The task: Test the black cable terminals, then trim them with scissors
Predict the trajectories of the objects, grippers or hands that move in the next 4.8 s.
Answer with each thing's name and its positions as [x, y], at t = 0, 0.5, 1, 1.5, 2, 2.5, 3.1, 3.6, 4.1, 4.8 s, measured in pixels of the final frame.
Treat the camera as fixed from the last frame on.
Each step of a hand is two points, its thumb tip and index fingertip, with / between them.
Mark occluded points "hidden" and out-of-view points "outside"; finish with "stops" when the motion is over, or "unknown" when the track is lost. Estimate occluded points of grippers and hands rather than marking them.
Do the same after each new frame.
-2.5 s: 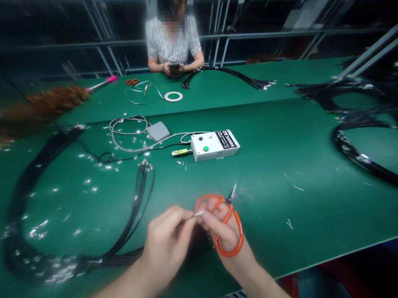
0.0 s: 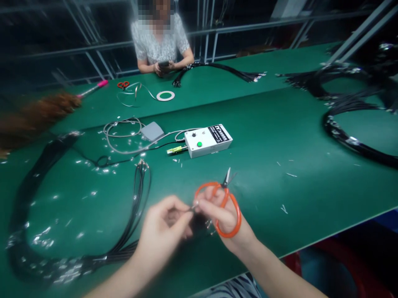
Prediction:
orange-handled scissors: [223, 204] [220, 204] [218, 206] [223, 211] [220, 200] [215, 223] [219, 218] [215, 219] [222, 204] [207, 185]
black cable with metal terminal: [184, 213] [181, 209] [183, 211] [178, 207] [183, 212] [182, 212] [183, 213] [185, 212] [183, 212] [182, 214]
left hand: [195, 212]/[189, 216] [191, 206]/[184, 210] [194, 206]/[188, 211] [188, 201]/[187, 202] [192, 208]/[188, 212] [191, 207]/[188, 209] [194, 209]/[189, 212] [194, 211]/[188, 215] [194, 209]/[187, 213] [190, 207]/[191, 215]
right hand: [200, 201]/[209, 202] [196, 199]/[205, 201] [195, 202]/[208, 200] [202, 206]/[209, 207] [197, 198]/[209, 198] [197, 224]/[218, 223] [195, 224]/[222, 221] [193, 224]/[220, 228] [195, 205]/[211, 204] [195, 183]/[202, 184]

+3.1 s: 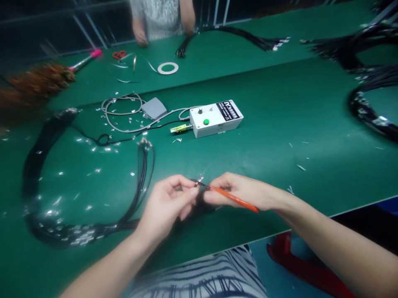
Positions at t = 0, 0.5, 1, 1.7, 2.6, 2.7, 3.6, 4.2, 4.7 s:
orange-handled scissors: [227, 195] [222, 197] [232, 181] [214, 164] [223, 177] [223, 177] [219, 181] [212, 186] [208, 191]
black cable with metal terminal: [190, 190] [192, 189] [190, 189] [188, 190] [187, 185] [187, 185] [186, 186] [178, 185] [181, 186]
left hand: [201, 186]/[195, 190] [201, 188]/[195, 192] [201, 187]/[193, 190] [197, 184]/[198, 192] [194, 181]/[192, 183] [193, 180]/[190, 179] [191, 181]/[192, 168] [184, 177]/[188, 169] [186, 180]/[191, 171]
right hand: [202, 200]/[230, 199] [200, 201]/[227, 205] [203, 182]/[219, 182] [202, 162]/[208, 163] [197, 175]/[212, 176] [197, 175]/[212, 175] [194, 176]/[207, 177] [198, 185]/[210, 183] [192, 187]/[206, 186]

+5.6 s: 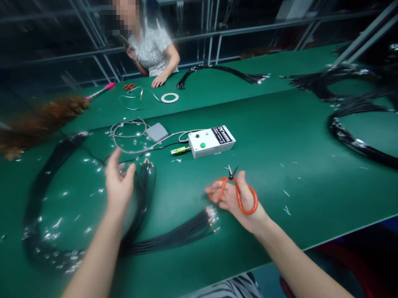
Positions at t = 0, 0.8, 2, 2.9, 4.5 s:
orange-handled scissors: [235, 190] [233, 201] [224, 202] [223, 211] [219, 220]
left hand: [138, 165]/[123, 150] [188, 215]/[190, 218] [197, 214]/[198, 216] [190, 214]/[197, 220] [194, 207]/[194, 211]
right hand: [240, 169]/[215, 187] [214, 193]/[212, 196] [201, 201]/[210, 199] [201, 207]/[210, 206] [199, 222]/[216, 227]

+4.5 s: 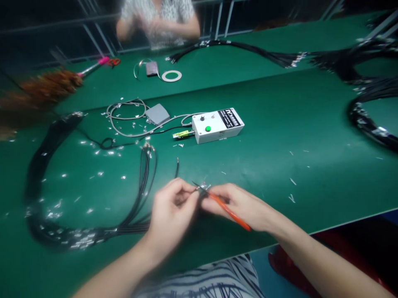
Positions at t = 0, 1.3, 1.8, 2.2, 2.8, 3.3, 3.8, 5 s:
orange-handled scissors: [224, 206] [223, 205] [231, 189] [229, 185] [234, 186] [228, 186] [220, 196] [203, 194]
black cable with metal terminal: [191, 193] [190, 192] [190, 193] [192, 194] [193, 192] [192, 190] [189, 192] [179, 191]
left hand: [199, 192]/[198, 197] [198, 190]/[195, 195] [200, 191]/[198, 198] [203, 192]/[204, 202] [202, 186]/[201, 194] [201, 185]/[200, 194] [192, 187]/[197, 179] [183, 183]/[188, 175]
right hand: [203, 207]/[220, 212] [204, 207]/[228, 211] [201, 187]/[217, 188] [200, 186]/[216, 185] [209, 182]/[219, 181] [201, 181]/[216, 182] [199, 185]/[211, 191] [190, 191]/[201, 190]

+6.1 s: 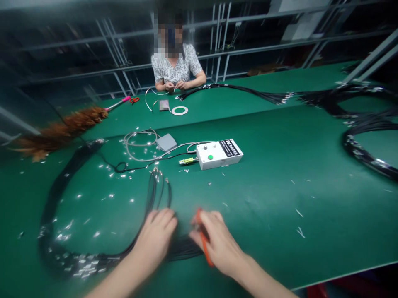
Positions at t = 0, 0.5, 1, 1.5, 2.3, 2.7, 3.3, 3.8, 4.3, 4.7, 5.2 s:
orange-handled scissors: [203, 234] [213, 233] [245, 207] [221, 242] [235, 224] [230, 225] [222, 224] [220, 221] [229, 216] [230, 225] [234, 225]
black cable with metal terminal: hidden hidden [178, 239] [197, 224] stops
left hand: [166, 223]/[175, 221] [161, 229]/[167, 230] [177, 239]/[179, 244] [201, 220]/[204, 226] [204, 221]/[201, 229] [201, 222]/[200, 230] [202, 216]/[201, 227] [205, 217]/[203, 231] [207, 219]/[201, 230] [201, 221]/[202, 227] [197, 222]/[200, 230]
right hand: [196, 231]/[197, 229] [200, 228]/[205, 230] [230, 195]/[225, 200] [203, 234]/[209, 237] [213, 216]/[219, 217] [209, 220]/[217, 220] [206, 215]/[210, 217] [206, 211]/[209, 218] [210, 207]/[214, 212] [211, 217]/[217, 219] [210, 217]/[219, 217]

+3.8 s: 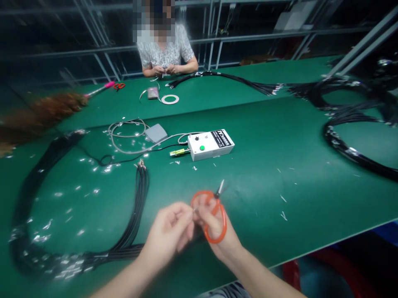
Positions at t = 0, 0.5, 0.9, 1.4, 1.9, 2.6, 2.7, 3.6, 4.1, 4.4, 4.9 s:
orange-handled scissors: [212, 212] [221, 207] [222, 215] [226, 215] [229, 213] [228, 214] [228, 214] [222, 218] [227, 214] [227, 218] [240, 214]
left hand: [197, 209]/[195, 222] [199, 211]/[193, 221] [193, 213]/[193, 218] [189, 214]/[192, 221] [196, 213]/[199, 222] [190, 212]/[196, 216] [191, 212]/[196, 215] [195, 211]/[192, 218] [189, 216]/[197, 219] [190, 215]/[197, 216] [194, 215]/[201, 220]
right hand: [198, 202]/[201, 209] [202, 198]/[206, 204] [203, 209]/[208, 209] [202, 209]/[211, 208] [202, 209]/[215, 208] [204, 209]/[212, 208] [205, 210]/[212, 208] [201, 216]/[208, 211] [207, 207]/[210, 208] [205, 213]/[212, 212] [213, 209]/[221, 211]

